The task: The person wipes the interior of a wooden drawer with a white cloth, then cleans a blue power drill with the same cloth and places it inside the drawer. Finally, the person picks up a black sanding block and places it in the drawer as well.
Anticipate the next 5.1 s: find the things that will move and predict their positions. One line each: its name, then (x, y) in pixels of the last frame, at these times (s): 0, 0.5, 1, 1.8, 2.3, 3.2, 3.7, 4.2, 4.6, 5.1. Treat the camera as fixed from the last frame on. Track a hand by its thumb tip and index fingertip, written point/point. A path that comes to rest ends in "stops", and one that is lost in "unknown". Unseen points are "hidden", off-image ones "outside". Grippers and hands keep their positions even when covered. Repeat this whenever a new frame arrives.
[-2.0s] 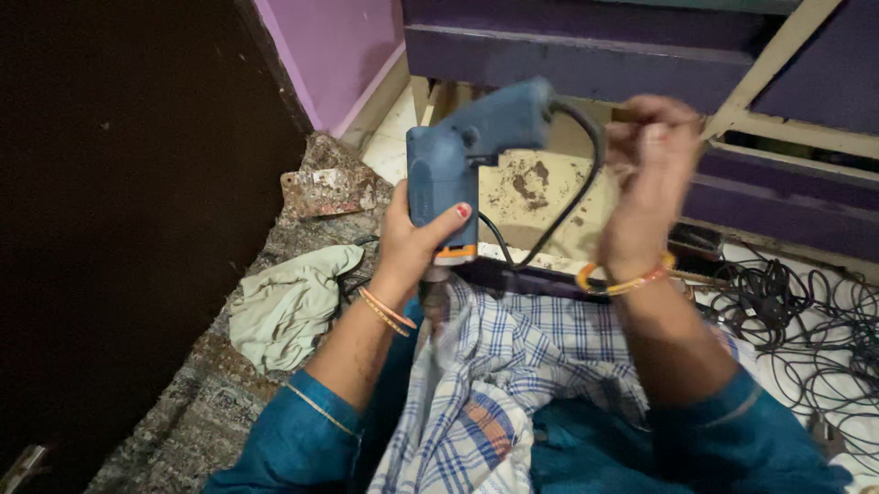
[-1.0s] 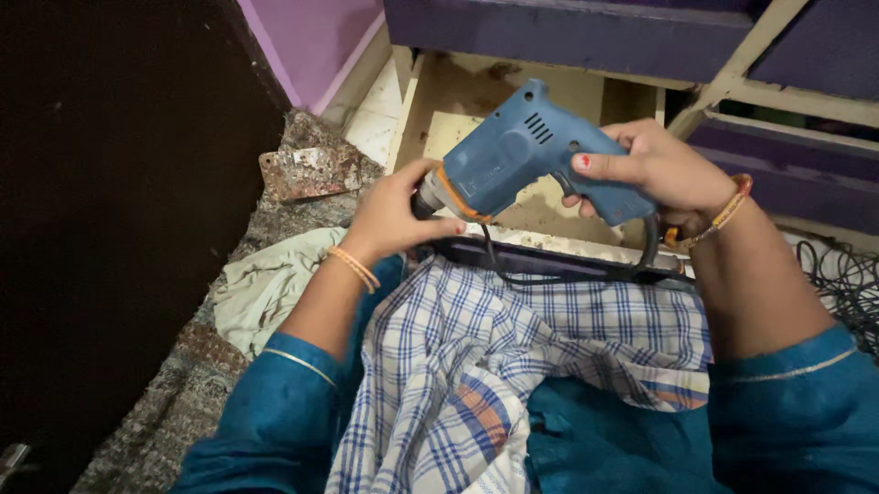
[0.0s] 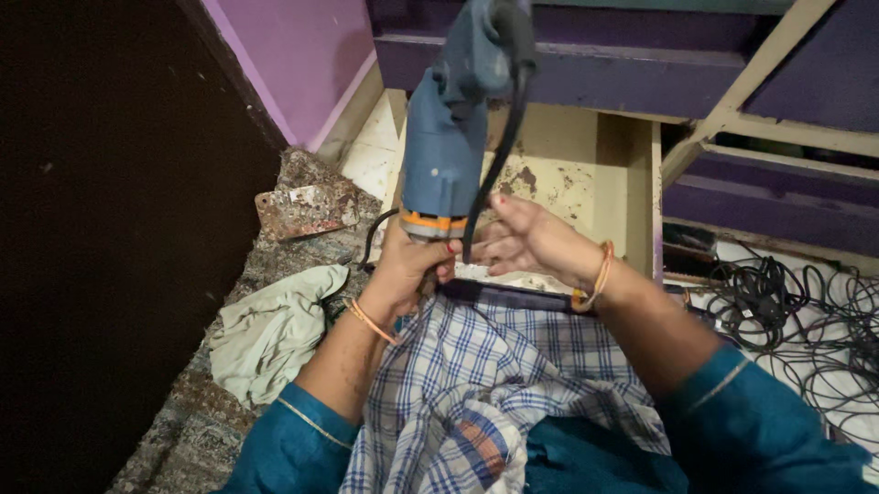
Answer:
blue power drill with black cord: (448, 137) (522, 222) (515, 251) (461, 144) (454, 136) (446, 91) (412, 90) (460, 134) (454, 134) (414, 124)
left hand: (460, 244)/(455, 233) (464, 306)/(471, 236) (451, 302)/(441, 224) (432, 230)/(402, 150) (441, 231)/(392, 150) (448, 199)/(392, 130) (419, 186)/(357, 114) (444, 228)/(398, 151) (428, 213)/(404, 177) (424, 216)/(362, 150)
right hand: (499, 198)/(479, 210) (468, 188)/(443, 185) (430, 231)/(427, 214) (423, 275)/(413, 253) (464, 200)/(458, 191) (535, 276)/(577, 264) (476, 280)/(475, 250) (335, 277)/(362, 252) (347, 229)/(331, 212) (668, 154)/(658, 143)

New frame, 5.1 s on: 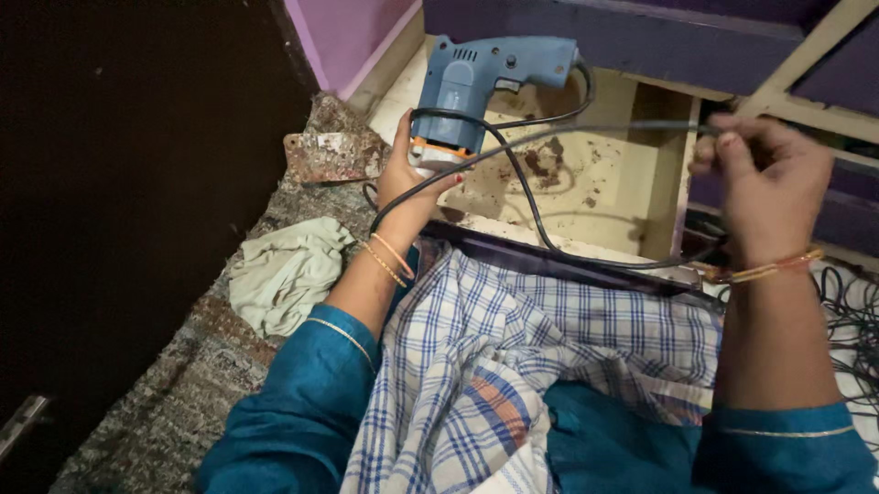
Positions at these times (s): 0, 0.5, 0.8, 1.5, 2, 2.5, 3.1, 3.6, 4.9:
blue power drill with black cord: (464, 85) (556, 94) (559, 88) (534, 62) (591, 90) (617, 102) (619, 118) (574, 126) (576, 81)
left hand: (462, 181)/(409, 107) (499, 176)/(490, 91) (493, 163)/(489, 88) (502, 160)/(468, 94) (527, 179)/(519, 85) (544, 197)/(547, 101) (547, 196)/(552, 112) (534, 201)/(530, 108) (517, 199)/(497, 99)
right hand: (727, 138)/(718, 126) (524, 201)/(499, 164) (491, 186)/(481, 172) (801, 164)/(801, 150) (786, 150)/(774, 127) (579, 138)/(597, 116) (588, 138)/(584, 96) (642, 125)/(636, 104) (538, 202)/(531, 200)

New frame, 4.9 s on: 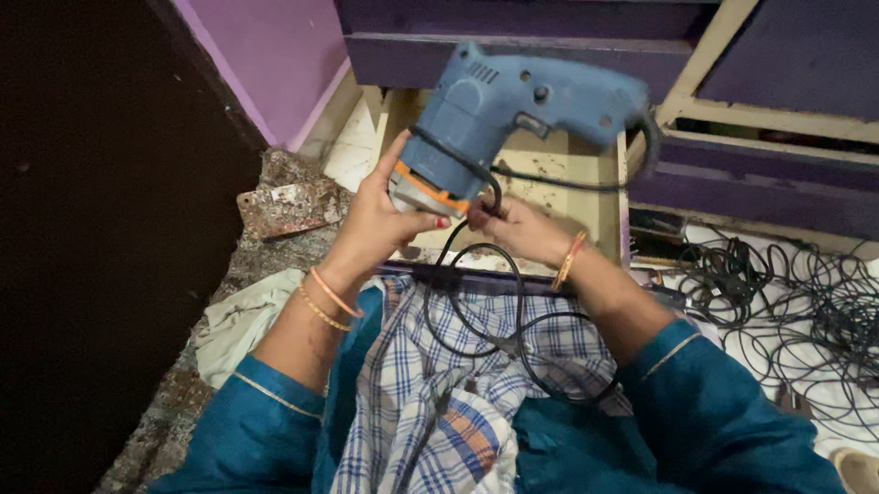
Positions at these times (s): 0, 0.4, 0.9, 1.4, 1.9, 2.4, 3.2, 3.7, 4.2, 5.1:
blue power drill with black cord: (478, 110) (487, 235) (439, 233) (421, 144) (439, 172) (431, 200) (400, 89) (418, 109) (428, 163) (464, 189)
left hand: (443, 225)/(411, 134) (396, 286)/(440, 178) (357, 232)/(410, 176) (377, 235)/(356, 131) (361, 256)/(380, 154) (360, 236)/(392, 154) (366, 207)/(355, 146) (375, 229)/(369, 132) (373, 265)/(371, 161) (402, 254)/(415, 162)
right hand: (473, 222)/(468, 221) (500, 214)/(498, 202) (453, 199)/(456, 193) (443, 258)/(452, 295) (501, 185)/(492, 194) (442, 155)/(442, 155) (468, 248)/(462, 243) (485, 173)/(489, 169) (529, 85)/(520, 104) outside

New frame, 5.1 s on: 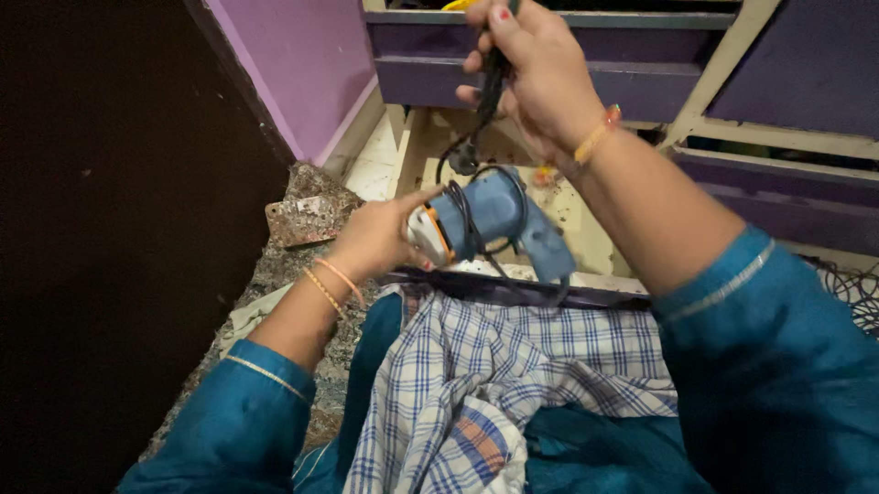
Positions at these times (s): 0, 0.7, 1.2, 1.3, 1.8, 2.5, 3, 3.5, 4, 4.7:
blue power drill with black cord: (486, 214) (439, 147) (402, 89) (413, 88) (484, 222) (481, 190) (491, 194) (488, 201) (467, 178) (438, 181)
left hand: (425, 273)/(441, 187) (427, 221)/(388, 155) (397, 198)/(383, 161) (395, 200)/(385, 152) (418, 274)/(447, 186) (444, 255)/(433, 186) (467, 253)/(445, 196) (471, 255)/(445, 211) (458, 227)/(428, 193) (438, 224)/(407, 200)
right hand: (497, 10)/(474, 22) (599, 191)/(571, 205) (557, 208)/(562, 206) (558, 202)/(556, 200) (493, 140)/(490, 130) (525, 231)/(543, 237) (540, 239)/(557, 229) (531, 237)/(540, 229) (491, 228)/(501, 192) (462, 228)/(473, 193)

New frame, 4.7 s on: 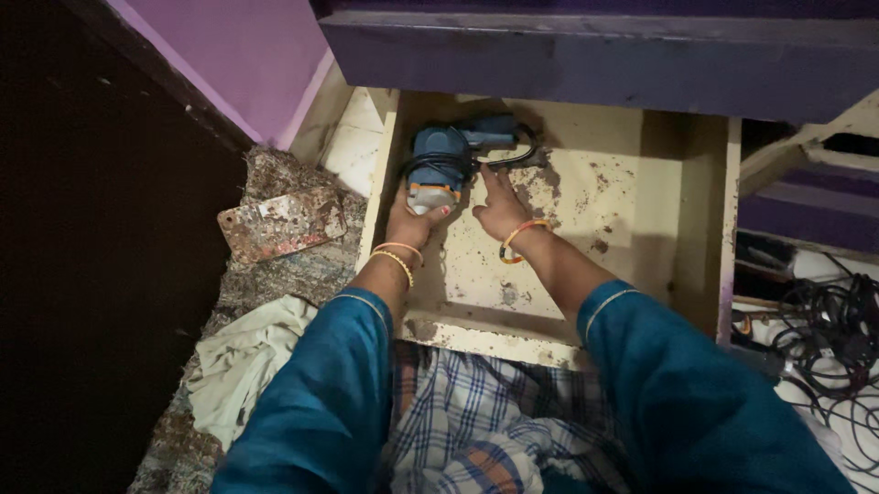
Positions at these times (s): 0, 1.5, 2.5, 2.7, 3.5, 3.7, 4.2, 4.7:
blue power drill with black cord: (444, 154) (444, 160) (467, 148) stops
rusty flat rectangular plate: (280, 225) (280, 225) (280, 225) (296, 216) (285, 208) (260, 224) (308, 233) (477, 202)
left hand: (447, 211)/(407, 179) (446, 227)/(424, 180) (287, 244)/(276, 205) (292, 231)/(290, 194) (315, 251)/(243, 209) (269, 239)/(274, 235) (323, 231)/(313, 222) (440, 225)/(426, 222)
right hand: (477, 212)/(488, 166) (455, 232)/(460, 191) (358, 314)/(344, 281) (358, 312)/(347, 280) (355, 317)/(342, 288) (344, 291)/(347, 247) (359, 310)/(364, 240) (529, 228)/(526, 206)

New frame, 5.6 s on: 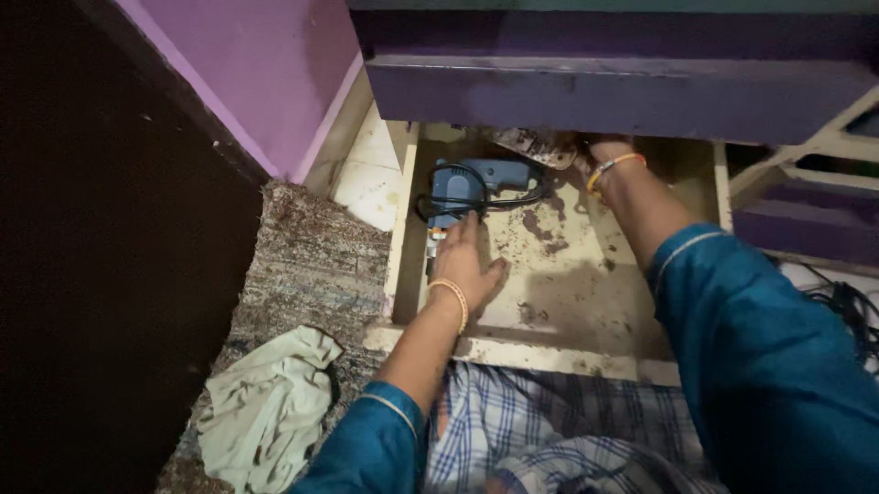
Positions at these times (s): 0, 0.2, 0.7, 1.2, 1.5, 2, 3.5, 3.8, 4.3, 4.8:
rusty flat rectangular plate: (538, 145) (520, 140) (502, 141) (485, 144) (478, 139) (481, 137) (501, 141) stops
left hand: (503, 266)/(468, 211) (508, 267)/(481, 210) (507, 266)/(483, 209) (506, 268)/(469, 206) (505, 264)/(470, 205) (502, 266)/(471, 206) (582, 340)/(566, 262) (602, 369)/(619, 286) (758, 439)/(823, 352) (840, 429)/(854, 357)
right hand: (588, 126)/(580, 130) (571, 98)/(559, 105) (541, 83)/(542, 92) (537, 100)/(546, 104) (533, 109)/(546, 108) (541, 118)/(555, 122) (579, 361)/(578, 298) (603, 396)/(613, 331) (782, 423)/(824, 365) outside/(870, 401)

